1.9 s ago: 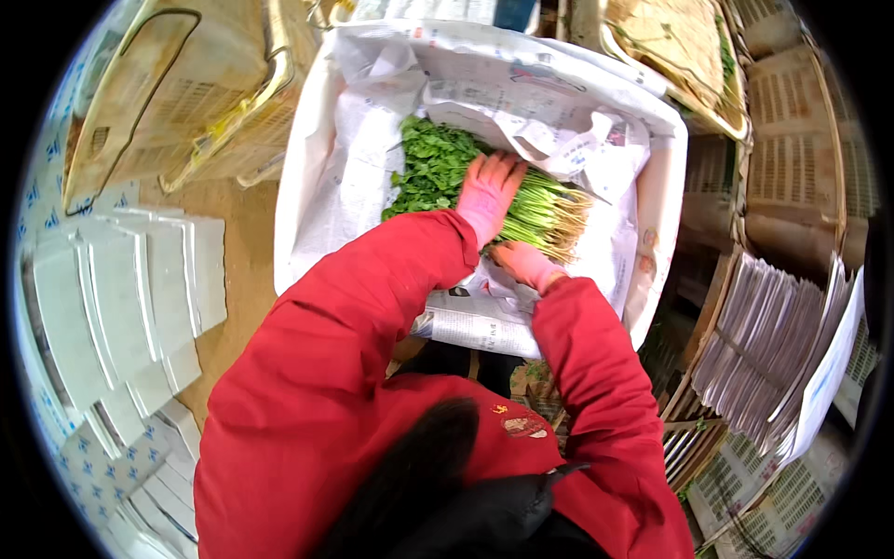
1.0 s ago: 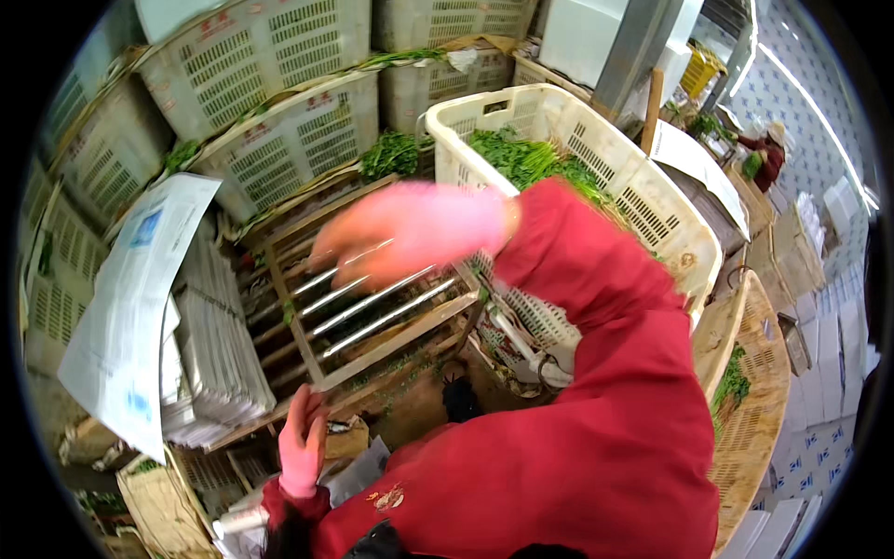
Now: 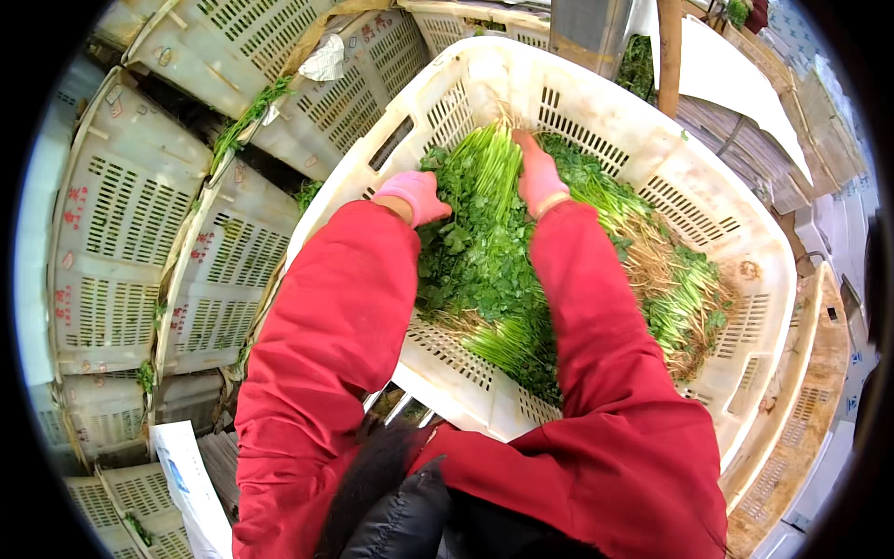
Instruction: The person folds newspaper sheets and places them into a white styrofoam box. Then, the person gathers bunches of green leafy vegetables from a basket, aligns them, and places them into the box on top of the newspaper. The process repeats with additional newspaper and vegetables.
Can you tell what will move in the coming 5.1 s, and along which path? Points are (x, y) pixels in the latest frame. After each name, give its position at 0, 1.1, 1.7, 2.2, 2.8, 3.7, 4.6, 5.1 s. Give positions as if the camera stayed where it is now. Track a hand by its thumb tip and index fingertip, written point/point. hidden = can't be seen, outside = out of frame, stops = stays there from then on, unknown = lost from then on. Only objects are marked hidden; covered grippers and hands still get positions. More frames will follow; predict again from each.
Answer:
large bunch of cilantro with roots: (482, 217) (477, 208) (465, 223) (456, 228) (454, 236) (433, 257) outside (257, 537)
left hand: (447, 208)/(424, 187) (460, 98)/(428, 64) (409, 189)/(398, 158) (388, 183)/(379, 183) (414, 167)/(404, 173) (407, 177)/(412, 149) (186, 539)/(192, 526) (216, 454)/(216, 436)
right hand: (514, 145)/(517, 137) (487, 122)/(487, 128) (470, 151)/(444, 156) (539, 280)/(539, 257) (625, 164)/(622, 159) (417, 178)/(408, 165) (275, 221)/(267, 186) (300, 392)/(295, 380)

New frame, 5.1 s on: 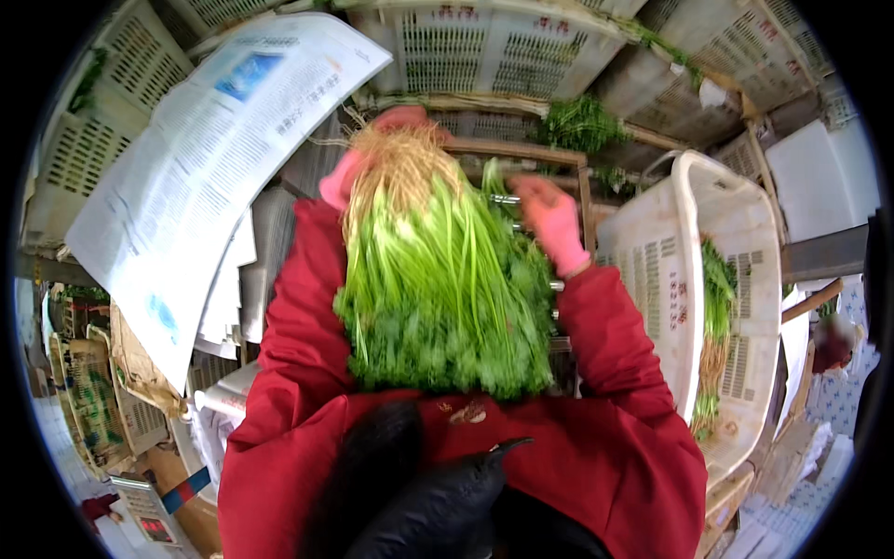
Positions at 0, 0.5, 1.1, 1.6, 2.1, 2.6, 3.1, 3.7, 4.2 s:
large bunch of cilantro with roots: (436, 266) (428, 256) (428, 255) (431, 267) (424, 268) (447, 255) (444, 262) (458, 267) (455, 267)
single cilantro sprig: hidden (512, 231) (594, 88) hidden hidden hidden hidden hidden hidden
left hand: (391, 121)/(416, 111) (472, 276)/(477, 255) (463, 270)/(465, 257) (497, 301)/(483, 261) (505, 308)/(496, 262) (497, 251)/(507, 246) (505, 278)/(486, 235) (458, 281)/(437, 240) (483, 289)/(454, 243)
right hand: (520, 192)/(514, 178) (519, 251)/(523, 230) (528, 162)/(544, 122) (509, 259)/(532, 232) (471, 216)/(481, 204) (478, 329)/(484, 325) (513, 240)/(519, 225) (557, 255)/(557, 244) (546, 282)/(546, 266)

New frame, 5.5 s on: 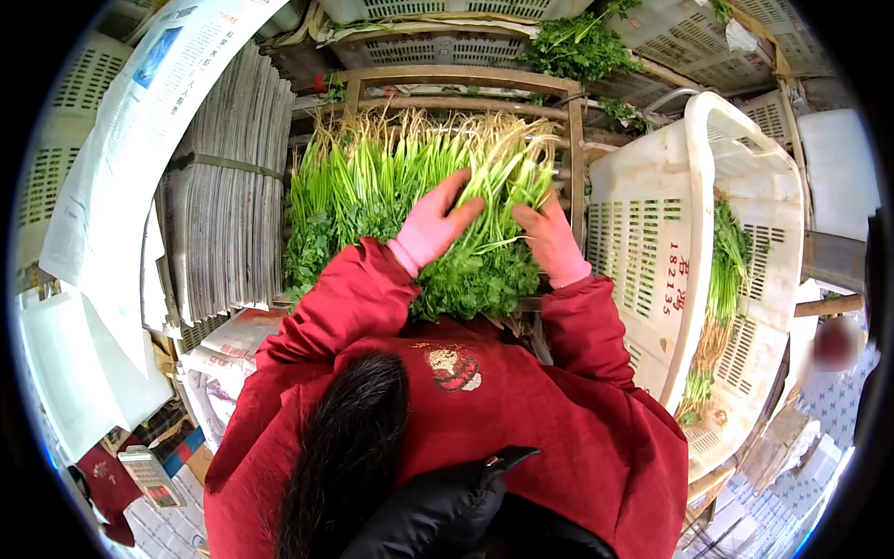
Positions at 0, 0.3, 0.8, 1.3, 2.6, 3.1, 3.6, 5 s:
large bunch of cilantro with roots: (405, 210) (394, 201) (410, 207) (418, 208) (409, 203) (405, 200) (402, 217) (447, 225)
small handful of cilantro stalks: (503, 203) (519, 255) (559, 39) (586, 51) hidden hidden hidden hidden
small handful of cilantro stalks: hidden hidden hidden hidden (527, 195) (603, 187) hidden hidden
left hand: (476, 200)/(469, 174) (474, 169)/(495, 161) (498, 227)/(508, 202) (485, 226)/(488, 201) (500, 193)/(503, 144) (505, 201)/(508, 200) (333, 221)/(291, 195) (443, 220)/(380, 186)
right hand: (512, 209)/(518, 172) (537, 218)/(528, 199) (583, 103)/(627, 74) (530, 198)/(542, 191) (521, 150)/(527, 158) (669, 167)/(669, 149) (493, 203)/(535, 174) (426, 127)/(430, 111)

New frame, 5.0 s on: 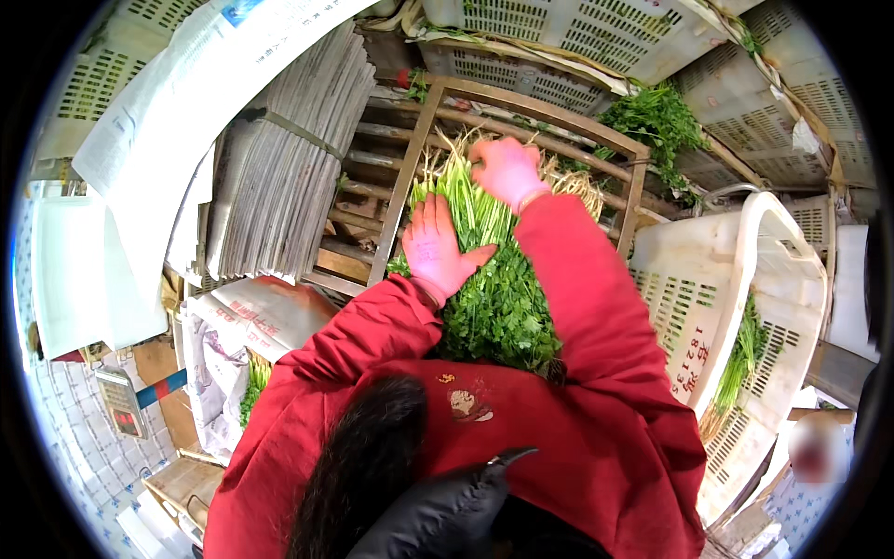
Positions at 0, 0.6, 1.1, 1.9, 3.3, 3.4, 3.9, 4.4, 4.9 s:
large bunch of cilantro with roots: (492, 252) (489, 246) (491, 247) (479, 249) (503, 257) (492, 247) (500, 273) (493, 306) (493, 274)
left hand: (490, 247)/(438, 196) (465, 245)/(454, 217) (485, 266)/(481, 222) (457, 252)/(431, 201) (518, 195)/(493, 152) (510, 197)/(506, 162) (532, 290)/(491, 179) (506, 282)/(482, 189) (516, 273)/(471, 177)
right hand: (497, 151)/(505, 137) (473, 197)/(489, 180) (549, 208)/(575, 184) (470, 190)/(478, 176) (522, 168)/(544, 184) (497, 167)/(502, 162) (492, 212)/(491, 183) (482, 242)/(476, 205) (499, 178)/(504, 183)

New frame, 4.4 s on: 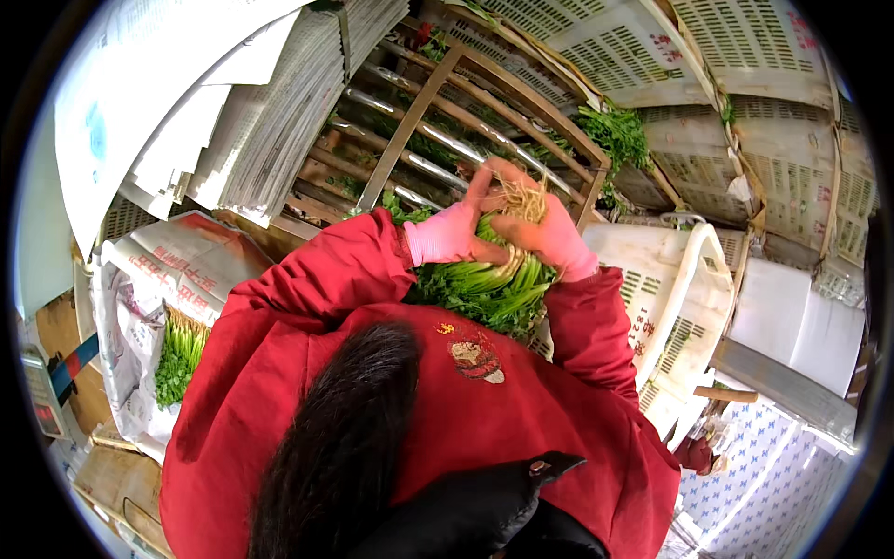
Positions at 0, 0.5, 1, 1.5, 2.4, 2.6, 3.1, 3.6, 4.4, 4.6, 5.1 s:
large bunch of cilantro with roots: (492, 273) (487, 242) (489, 240) (485, 181) (661, 158) (567, 152) (586, 144) (670, 80) (518, 270) (473, 210) (481, 201)
left hand: (499, 251)/(487, 162) (514, 244)/(478, 149) (523, 232)/(533, 194) (308, 290)/(309, 276) (422, 218)/(419, 166) (400, 254)/(405, 215) (418, 255)/(431, 224) (420, 263)/(436, 230) (512, 160)/(524, 203) (492, 119)/(478, 119) (476, 179)/(462, 124)
right hand: (504, 214)/(495, 178) (515, 159)/(508, 162) (518, 152)/(511, 153) (593, 168)/(583, 174) (727, 156)/(724, 137) (633, 124)/(635, 118) (695, 85)/(701, 85) (603, 175)/(618, 163) (573, 202)/(567, 177) (533, 116)/(533, 127) (533, 199)/(551, 189)

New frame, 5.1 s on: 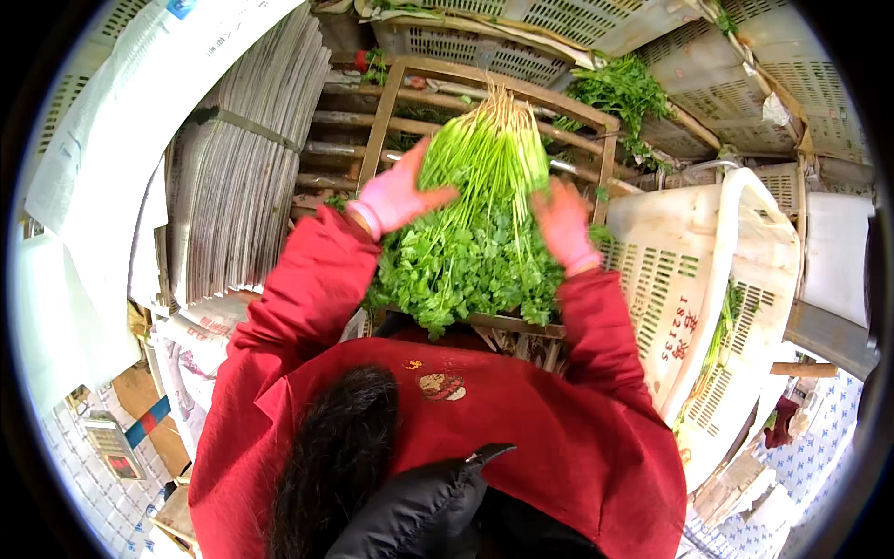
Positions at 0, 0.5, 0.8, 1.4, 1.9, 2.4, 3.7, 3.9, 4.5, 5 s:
large bunch of cilantro with roots: (478, 210) (468, 213) (471, 217) (469, 216) (474, 214) (486, 218) (485, 218) (498, 216) (439, 199) (209, 432)
left hand: (455, 191)/(431, 136) (422, 183)/(409, 145) (429, 178)/(424, 126) (450, 179)/(495, 159) (453, 178)/(500, 163) (497, 157)/(516, 150) (474, 193)/(499, 186) (475, 181)/(482, 151) (441, 288)/(379, 208) (242, 492)/(183, 453)
right hand: (538, 192)/(560, 173) (534, 199)/(535, 181) (497, 217)/(496, 197) (496, 225)/(493, 197) (515, 300)/(516, 298) (570, 163)/(563, 160) (498, 318)/(486, 306) (593, 199)/(591, 183) (457, 252)/(462, 221) (268, 438)/(250, 430)

